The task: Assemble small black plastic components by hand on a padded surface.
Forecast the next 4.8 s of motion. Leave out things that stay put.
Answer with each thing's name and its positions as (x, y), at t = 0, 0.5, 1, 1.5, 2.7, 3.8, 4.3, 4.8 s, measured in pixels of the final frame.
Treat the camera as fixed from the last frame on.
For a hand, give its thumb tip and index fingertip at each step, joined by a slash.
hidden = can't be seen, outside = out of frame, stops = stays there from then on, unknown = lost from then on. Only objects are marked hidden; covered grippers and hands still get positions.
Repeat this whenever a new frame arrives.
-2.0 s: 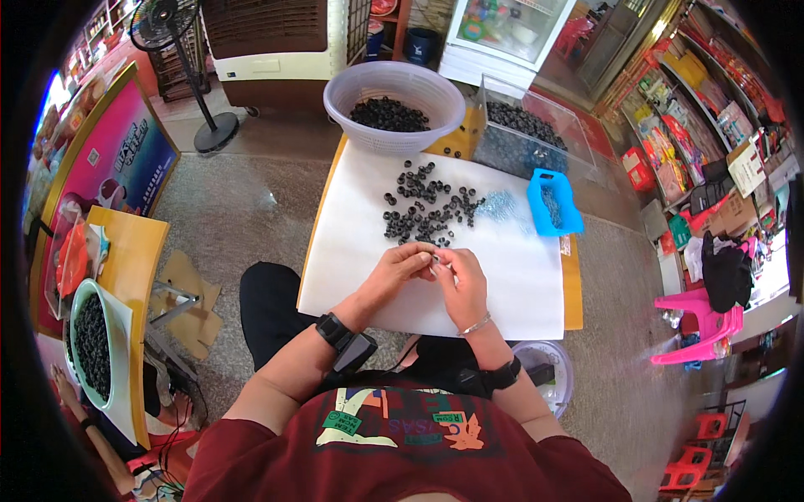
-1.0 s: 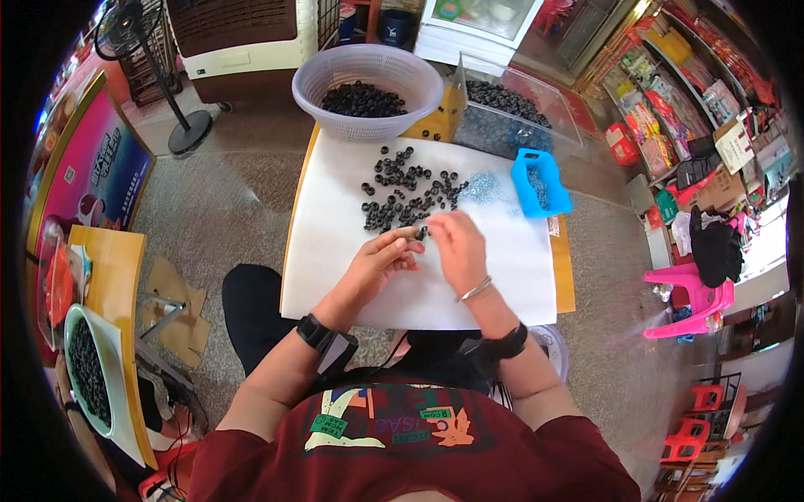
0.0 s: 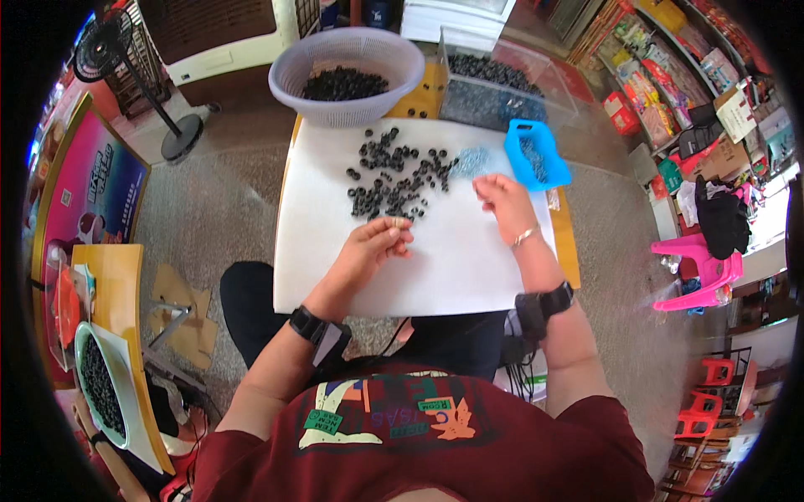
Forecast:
left hand: (396, 230)/(409, 226) (401, 225)/(414, 223) (370, 212)/(382, 222) (393, 220)/(400, 233) (393, 215)/(402, 212) (404, 236)/(409, 228) (399, 229)/(407, 222) (400, 228)/(407, 221)
right hand: (478, 189)/(479, 188) (471, 152)/(467, 150) (420, 220)/(420, 214) (421, 219)/(420, 215) (480, 188)/(483, 185) (416, 236)/(418, 229) (437, 211)/(440, 209) (429, 219)/(430, 210)

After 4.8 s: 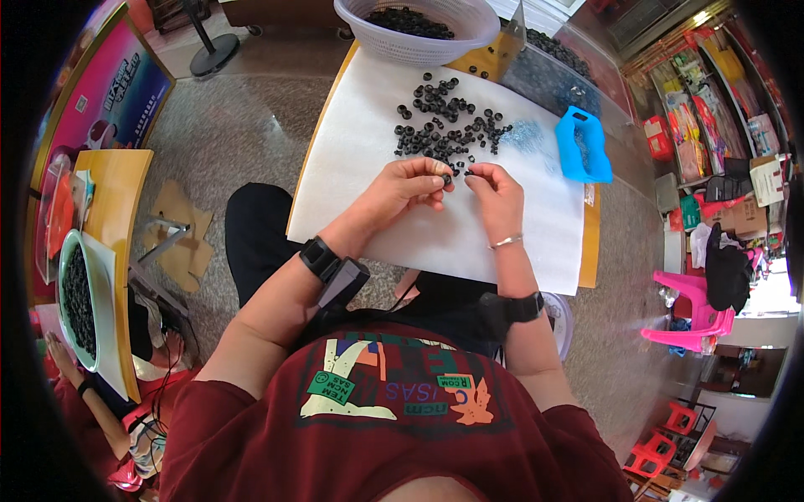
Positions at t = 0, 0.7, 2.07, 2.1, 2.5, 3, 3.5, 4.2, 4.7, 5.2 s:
small black plastic insert: (467, 173) (453, 183) hidden hidden hidden hidden hidden hidden hidden hidden
black plastic ring: hidden hidden hidden hidden hidden hidden hidden hidden (452, 150) (448, 180)
right hand: (468, 179)/(471, 170) (459, 190)/(459, 178) (459, 193)/(459, 183) (458, 193)/(459, 183) (452, 196)/(453, 179) (458, 192)/(454, 177) (560, 51)/(568, 42) (448, 147)/(447, 141) (457, 157)/(456, 147) (456, 187)/(453, 177)

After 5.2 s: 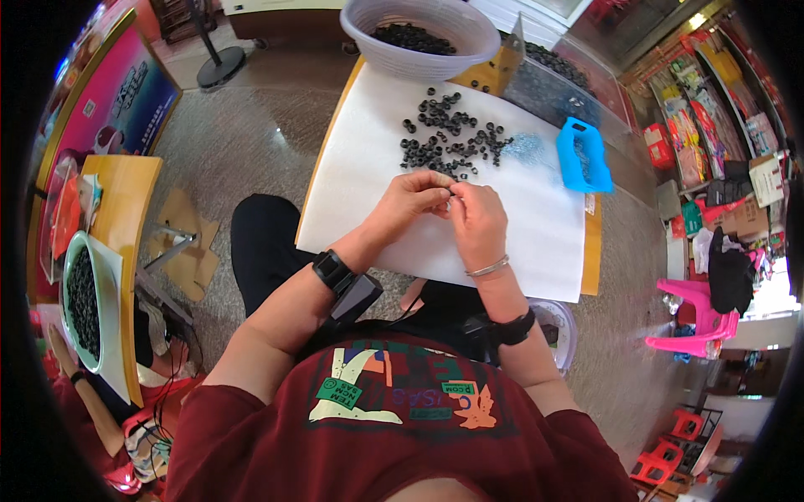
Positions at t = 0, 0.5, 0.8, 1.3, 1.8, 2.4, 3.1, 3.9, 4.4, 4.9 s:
black plastic ring: (451, 192) (451, 194) (449, 191) (451, 196) (448, 190) (445, 193) (448, 195) (450, 199) (453, 215) (448, 193)
left hand: (446, 190)/(453, 186) (443, 194)/(446, 188) (443, 189)/(450, 185) (445, 194)/(451, 191) (442, 190)/(448, 185) (440, 193)/(449, 186) (443, 196)/(452, 191) (447, 199)/(454, 193) (450, 216)/(457, 214) (443, 191)/(452, 188)
right hand: (458, 198)/(456, 189) (461, 201)/(462, 197) (462, 201)/(464, 196) (457, 201)/(463, 201) (489, 201)/(490, 199) (543, 195)/(546, 189) (551, 204)/(552, 199) (483, 227)/(485, 220) (459, 218)/(468, 214) (494, 197)/(495, 192)

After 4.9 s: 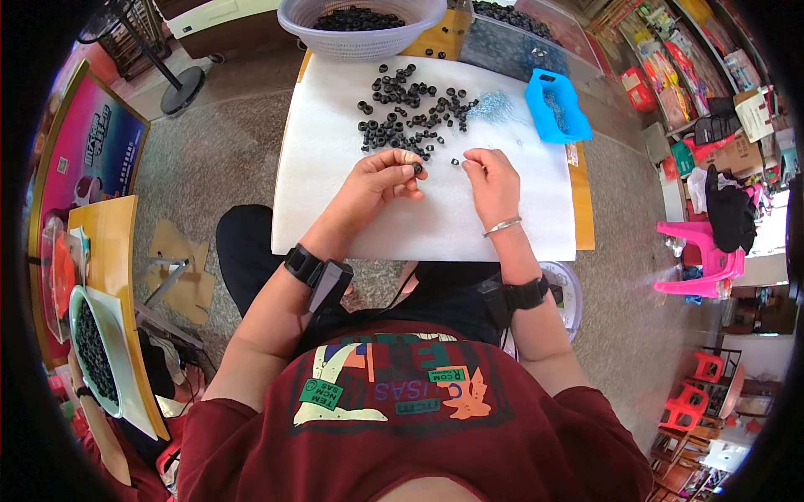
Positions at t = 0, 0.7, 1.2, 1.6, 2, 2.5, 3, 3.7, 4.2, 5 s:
black plastic ring: (416, 168) (416, 164) (415, 167) (419, 173) (427, 182) (423, 171) (459, 106) hidden hidden hidden
small black plastic insert: (455, 162) (421, 161) hidden hidden hidden hidden hidden hidden hidden hidden
black plastic ring: hidden hidden hidden hidden hidden hidden hidden hidden (418, 141) (412, 164)
left hand: (411, 167)/(420, 163) (408, 164)/(419, 158) (410, 169)/(418, 161) (413, 172)/(422, 168) (421, 178)/(430, 188) (412, 161)/(424, 168) (411, 170)/(419, 160) (428, 192)/(437, 190) (409, 161)/(418, 157) (406, 163)/(417, 159)
right hand: (467, 164)/(468, 159) (425, 166)/(427, 161) (426, 170)/(429, 166) (427, 180)/(430, 175) (425, 188)/(430, 183) (432, 180)/(433, 169) (463, 114)/(465, 106) (432, 129)/(430, 124) (427, 151)/(422, 138) (518, 179)/(520, 175)

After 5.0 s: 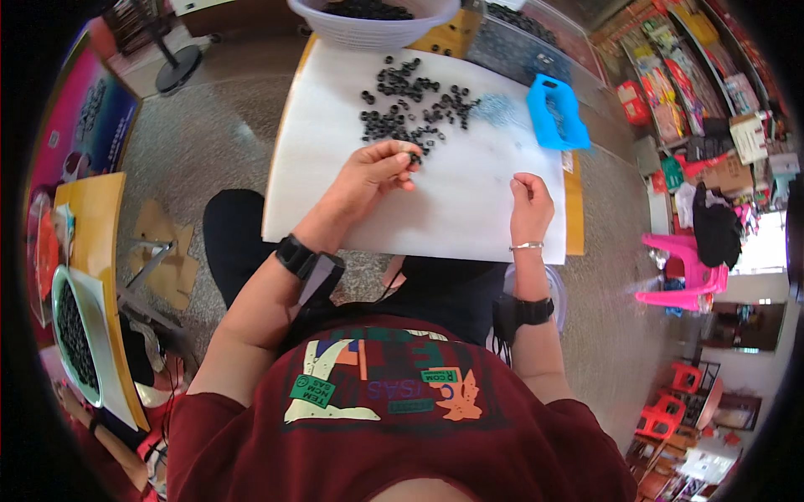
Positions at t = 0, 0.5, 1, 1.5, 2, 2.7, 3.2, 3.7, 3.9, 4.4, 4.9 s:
black plastic ring: (413, 158) (417, 161) (427, 175) (428, 189) (425, 172) (420, 164) (425, 176) stops
small black plastic insert: hidden hidden hidden (441, 137) (435, 140) (423, 162) hidden hidden hidden hidden hidden
left hand: (408, 157)/(418, 154) (411, 159)/(422, 155) (422, 175)/(428, 173) (426, 186)/(432, 188) (420, 174)/(429, 171) (417, 163)/(425, 162) (422, 173)/(427, 176) (420, 169)/(427, 172) (422, 172)/(428, 178) (415, 165)/(425, 169) (418, 173)/(428, 162)
right hand: (515, 182)/(517, 178) (492, 178)/(495, 171) (430, 179)/(435, 175) (447, 160)/(447, 159) (439, 146)/(438, 139) (432, 169)/(430, 159) (435, 180)/(432, 171) (433, 177)/(431, 167) (431, 176)/(430, 167) (435, 183)/(432, 171) (430, 176)/(428, 163)

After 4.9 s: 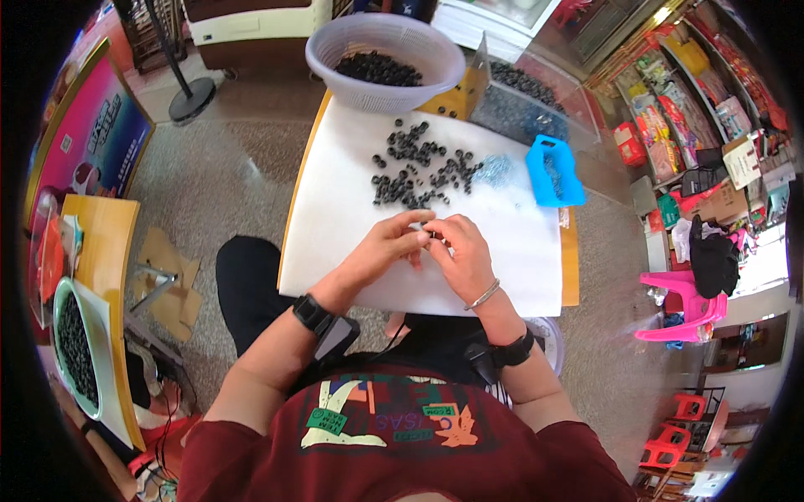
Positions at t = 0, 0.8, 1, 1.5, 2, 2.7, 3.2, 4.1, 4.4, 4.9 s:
black plastic ring: hidden hidden hidden (417, 177) (416, 211) (410, 219) (424, 220) (431, 240) (408, 207) (410, 209)
left hand: (425, 235)/(434, 223) (394, 201)/(404, 219) (409, 213)/(414, 227) (411, 211)/(417, 221) (408, 209)/(417, 211) (407, 216)/(416, 214) (416, 220)/(426, 215) (427, 239)/(433, 237) (407, 212)/(417, 207) (404, 207)/(414, 202)
right hand: (436, 238)/(434, 225) (443, 184)/(442, 178) (420, 185)/(419, 178) (422, 182)/(424, 175) (423, 220)/(423, 208) (492, 227)/(495, 221) (453, 225)/(452, 221) (435, 244)/(443, 239) (447, 223)/(449, 224) (439, 216)/(441, 212)

